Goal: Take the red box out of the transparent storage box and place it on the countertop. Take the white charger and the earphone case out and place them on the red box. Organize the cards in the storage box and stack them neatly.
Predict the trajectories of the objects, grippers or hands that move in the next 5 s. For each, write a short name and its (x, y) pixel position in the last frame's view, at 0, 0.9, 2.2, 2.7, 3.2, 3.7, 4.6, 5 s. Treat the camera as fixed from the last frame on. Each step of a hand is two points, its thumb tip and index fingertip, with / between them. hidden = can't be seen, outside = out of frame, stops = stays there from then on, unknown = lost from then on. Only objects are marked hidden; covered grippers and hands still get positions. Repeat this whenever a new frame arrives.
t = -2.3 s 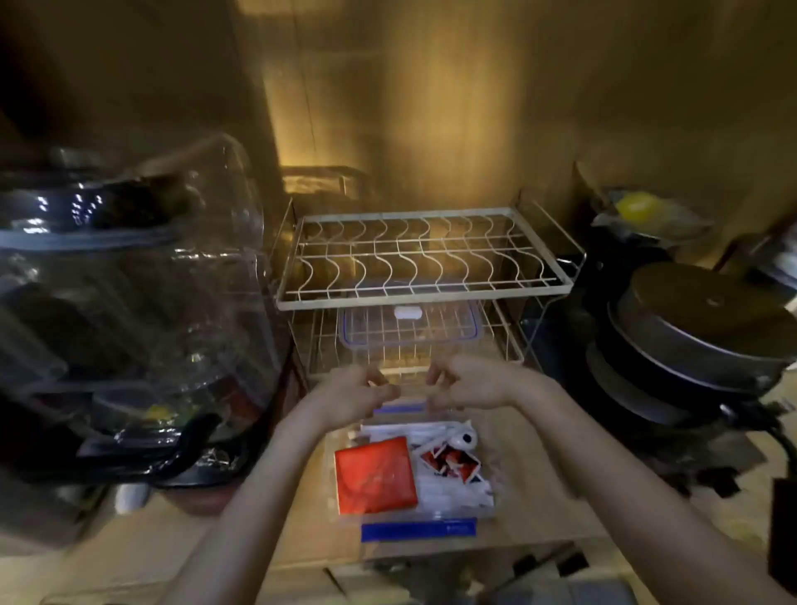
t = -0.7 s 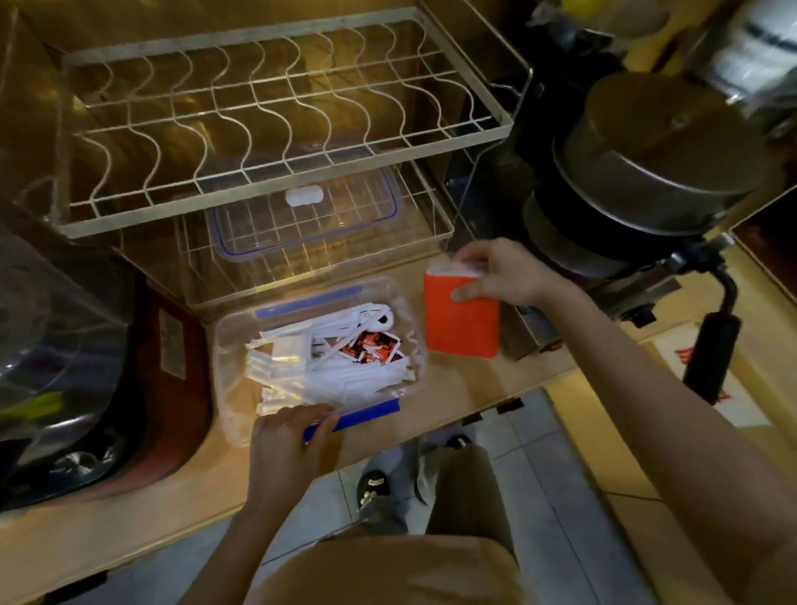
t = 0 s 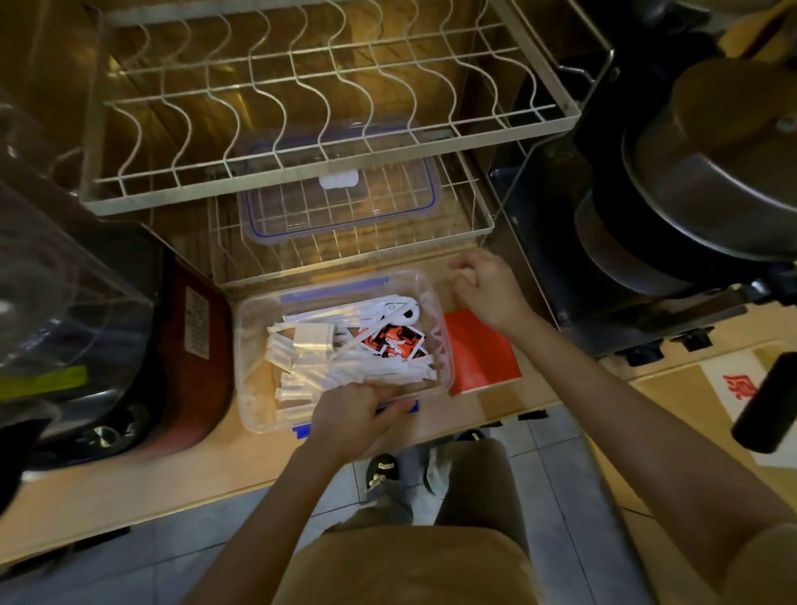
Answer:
white charger: (313, 339) (313, 344) (481, 321) stops
white earphone case with black dot: (400, 311) (400, 311) (411, 319) (484, 340) (492, 367) (479, 360) stops
left hand: (410, 394)/(412, 385) (363, 387)/(353, 368) (421, 328)/(402, 311) (487, 341)/(472, 313) (487, 371)/(490, 350) (429, 338)/(434, 339) (364, 384)/(364, 360) (341, 383)/(347, 371)
right hand: (458, 275)/(452, 266) (321, 350)/(319, 321) (475, 332)/(487, 299) (502, 338)/(501, 318) (495, 367)/(500, 356) (478, 333)/(474, 330) (397, 340)/(393, 322) (383, 340)/(391, 340)

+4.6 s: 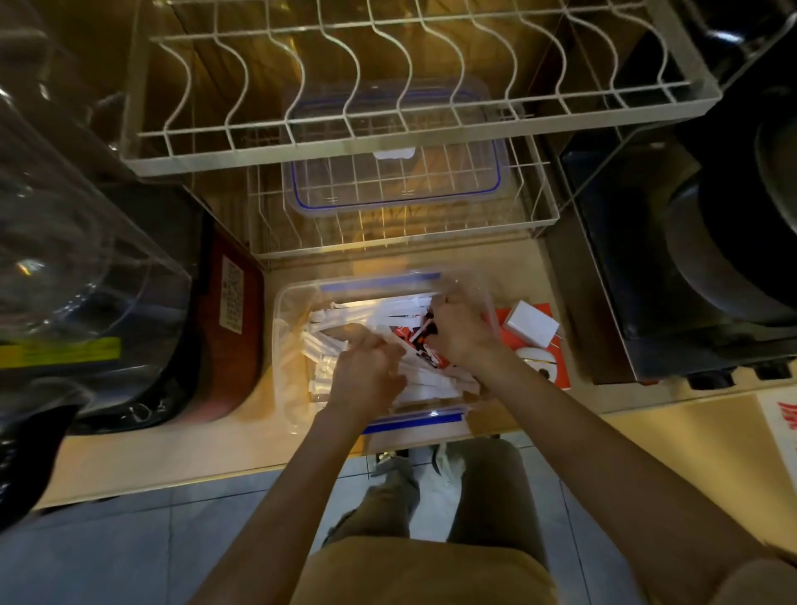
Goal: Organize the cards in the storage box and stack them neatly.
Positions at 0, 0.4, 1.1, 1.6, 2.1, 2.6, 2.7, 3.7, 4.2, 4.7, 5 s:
red and black cards: (421, 341) (423, 341) (414, 334) (448, 323) (446, 327) (407, 341) (386, 341) (375, 351) (408, 354) (414, 339) (419, 338)
left hand: (398, 375)/(399, 349) (374, 372)/(380, 358) (406, 375)/(400, 376) (408, 329)/(417, 314) (427, 338)/(435, 332) (408, 339)/(416, 326) (387, 342)/(389, 327) (375, 354)/(374, 335) (409, 342)/(418, 331) (420, 352)/(428, 337) (425, 363)/(435, 348)
right hand: (436, 331)/(433, 311) (423, 332)/(434, 334) (416, 332)/(425, 305) (452, 312)/(442, 298) (450, 315)/(446, 297) (411, 327)/(415, 329) (435, 308)/(426, 312) (440, 294)/(438, 287) (414, 322)/(420, 311) (384, 346)/(399, 298) (398, 341)/(399, 316)

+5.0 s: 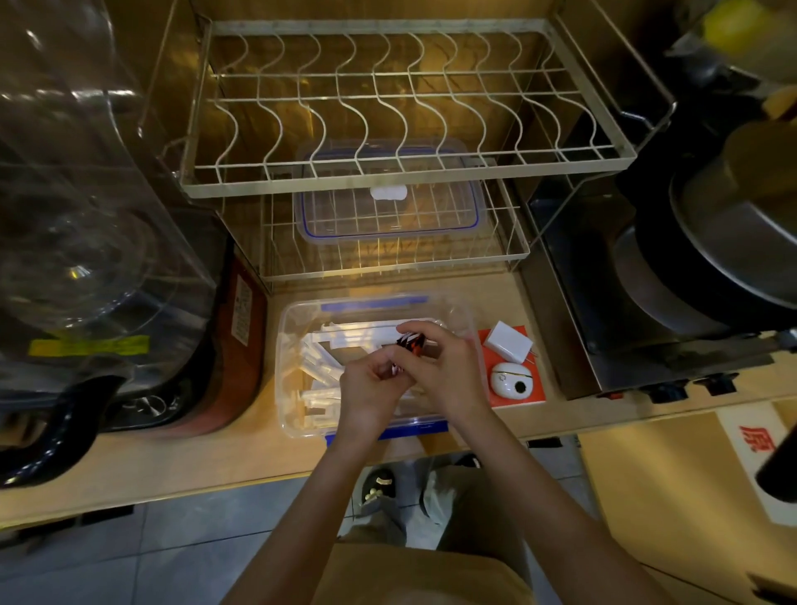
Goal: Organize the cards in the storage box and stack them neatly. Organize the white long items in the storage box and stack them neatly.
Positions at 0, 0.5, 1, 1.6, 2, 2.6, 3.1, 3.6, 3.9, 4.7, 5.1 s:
red and black cards: (410, 347) (464, 345) (471, 354) (465, 353) (464, 354) (422, 371) (430, 381) (438, 391) stops
bunch of white paper-wrapped straws: (346, 368) (346, 368) (380, 361) (363, 358) (362, 360) (358, 361) (358, 361) (363, 365) (367, 368) stops
left hand: (416, 370)/(424, 355) (436, 370)/(447, 356) (447, 382)/(452, 369) (423, 397)/(425, 373) (422, 402)/(426, 400) (401, 392)/(409, 382) (403, 385)/(408, 385) (430, 390)/(429, 358) (421, 376)/(426, 368) (398, 367)/(414, 361) (352, 363)/(348, 323)
right hand: (392, 348)/(392, 327) (463, 321)/(477, 303) (476, 332)/(463, 330) (466, 331)/(461, 317) (469, 330)/(463, 317) (419, 373)/(420, 370) (424, 371)/(435, 352) (487, 330)/(489, 321) (475, 342)/(481, 350) (466, 333)/(468, 323) (421, 347)/(421, 318)

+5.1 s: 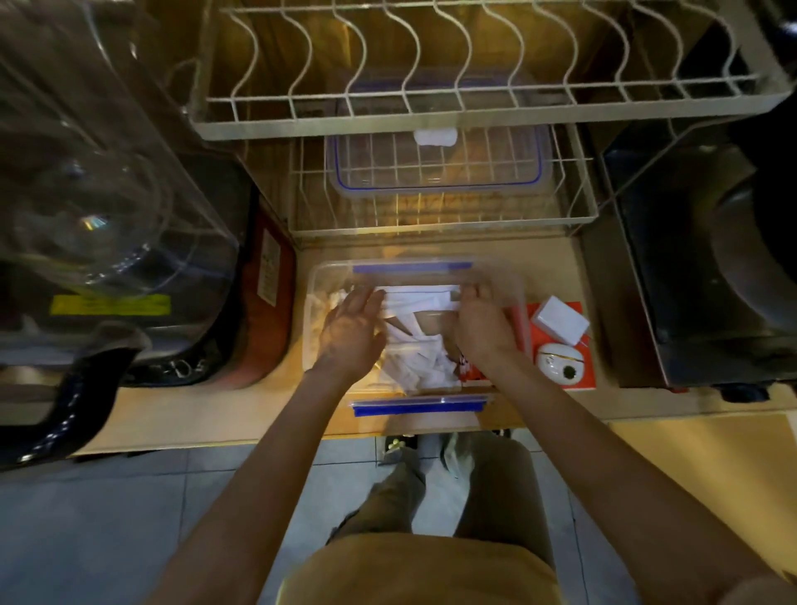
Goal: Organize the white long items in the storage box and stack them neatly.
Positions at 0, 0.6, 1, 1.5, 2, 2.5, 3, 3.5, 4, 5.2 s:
bunch of white paper-wrapped straws: (405, 337) (410, 339) (408, 345) (398, 345) (391, 348) (392, 345) (409, 356) (411, 356) (406, 343) (404, 291)
left hand: (383, 329)/(380, 286) (389, 321)/(393, 289) (387, 319)/(401, 305) (390, 369)/(402, 342) (380, 367)/(399, 344) (343, 323)/(356, 323) (393, 387)/(414, 317) (385, 388)/(416, 327) (405, 354)/(417, 323) (426, 315)/(425, 289)
right hand: (458, 316)/(460, 284) (457, 314)/(452, 309) (430, 338)/(426, 320) (388, 312)/(406, 305) (383, 302)/(389, 296) (378, 306)/(382, 323) (418, 328)/(408, 322) (461, 303)/(449, 303) (467, 302)/(453, 303) (378, 307)/(390, 281)

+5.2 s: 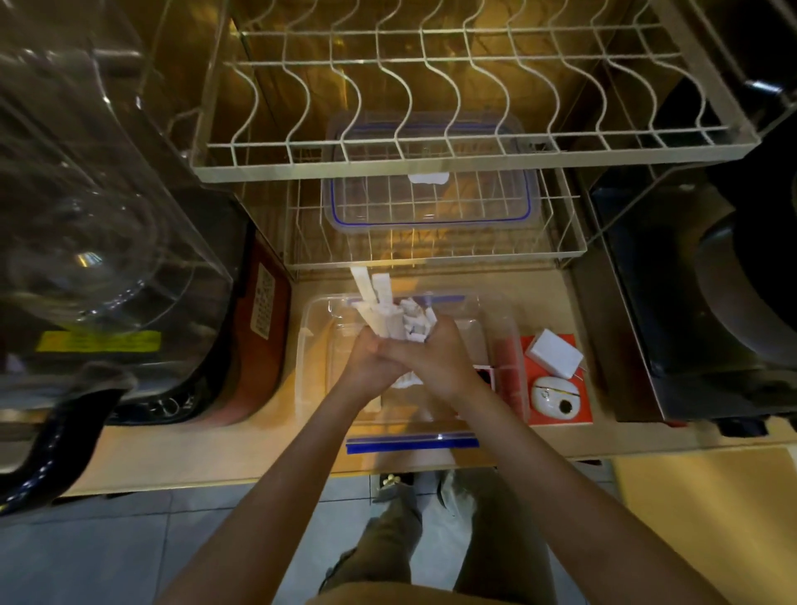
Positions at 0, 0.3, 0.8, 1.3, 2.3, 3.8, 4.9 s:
bunch of white paper-wrapped straws: (398, 324) (400, 330) (400, 335) (396, 339) hidden (416, 336) (394, 399)
left hand: (420, 348)/(420, 323) (421, 368)/(417, 328) (421, 361)/(422, 338) unknown
right hand: (372, 341)/(384, 315) (378, 346)/(378, 336) (383, 349)/(377, 331) (380, 350)/(391, 289) (382, 343)/(369, 317) (391, 339)/(389, 321) (403, 398)/(395, 381)

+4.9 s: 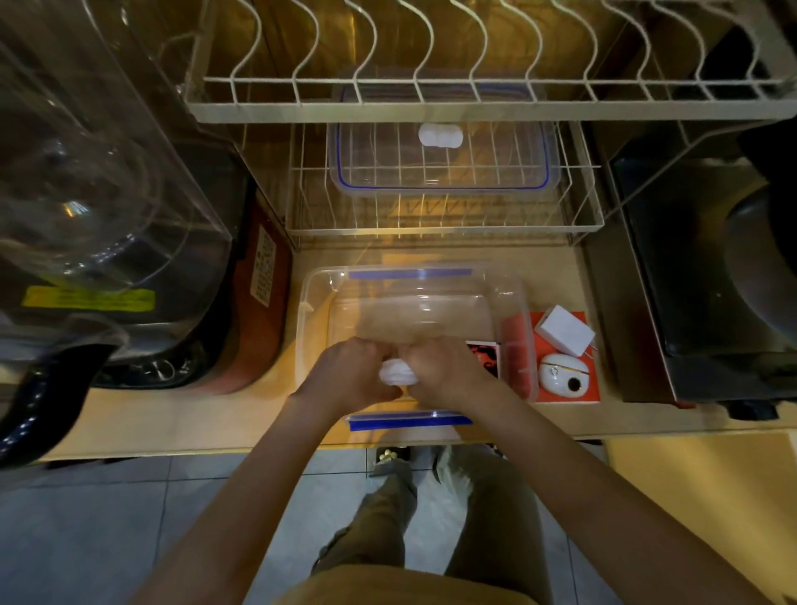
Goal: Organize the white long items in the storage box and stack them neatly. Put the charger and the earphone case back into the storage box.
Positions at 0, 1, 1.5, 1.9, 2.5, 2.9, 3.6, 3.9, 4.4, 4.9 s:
white charger: (565, 332) (565, 332) (565, 332) (565, 332) (565, 332) (565, 332) (565, 332) (565, 332) (578, 336) (585, 291)
white earphone case with black dot: (563, 375) (563, 375) (563, 375) (563, 375) (563, 375) (563, 375) (563, 375) (563, 375) (575, 380) (595, 354)
bunch of white paper-wrapped straws: (398, 372) (402, 373) (405, 375) (404, 372) (404, 369) (402, 370) (426, 371) (402, 367) stops
left hand: (399, 387)/(398, 356) (394, 349)/(389, 353) (388, 348)/(381, 358) (389, 350)/(386, 349) (390, 351)/(385, 350) (390, 350)/(385, 345) (425, 347)/(424, 339) (567, 329)/(569, 303) (599, 353)/(570, 311) (619, 309)/(583, 252)
right hand: (407, 372)/(399, 354) (413, 367)/(403, 356) (417, 358)/(408, 356) (421, 358)/(406, 354) (425, 359)/(406, 340) (419, 358)/(405, 345) (554, 316)/(547, 292) (577, 362)/(624, 335) (540, 373)/(586, 355) (569, 345)/(604, 339)

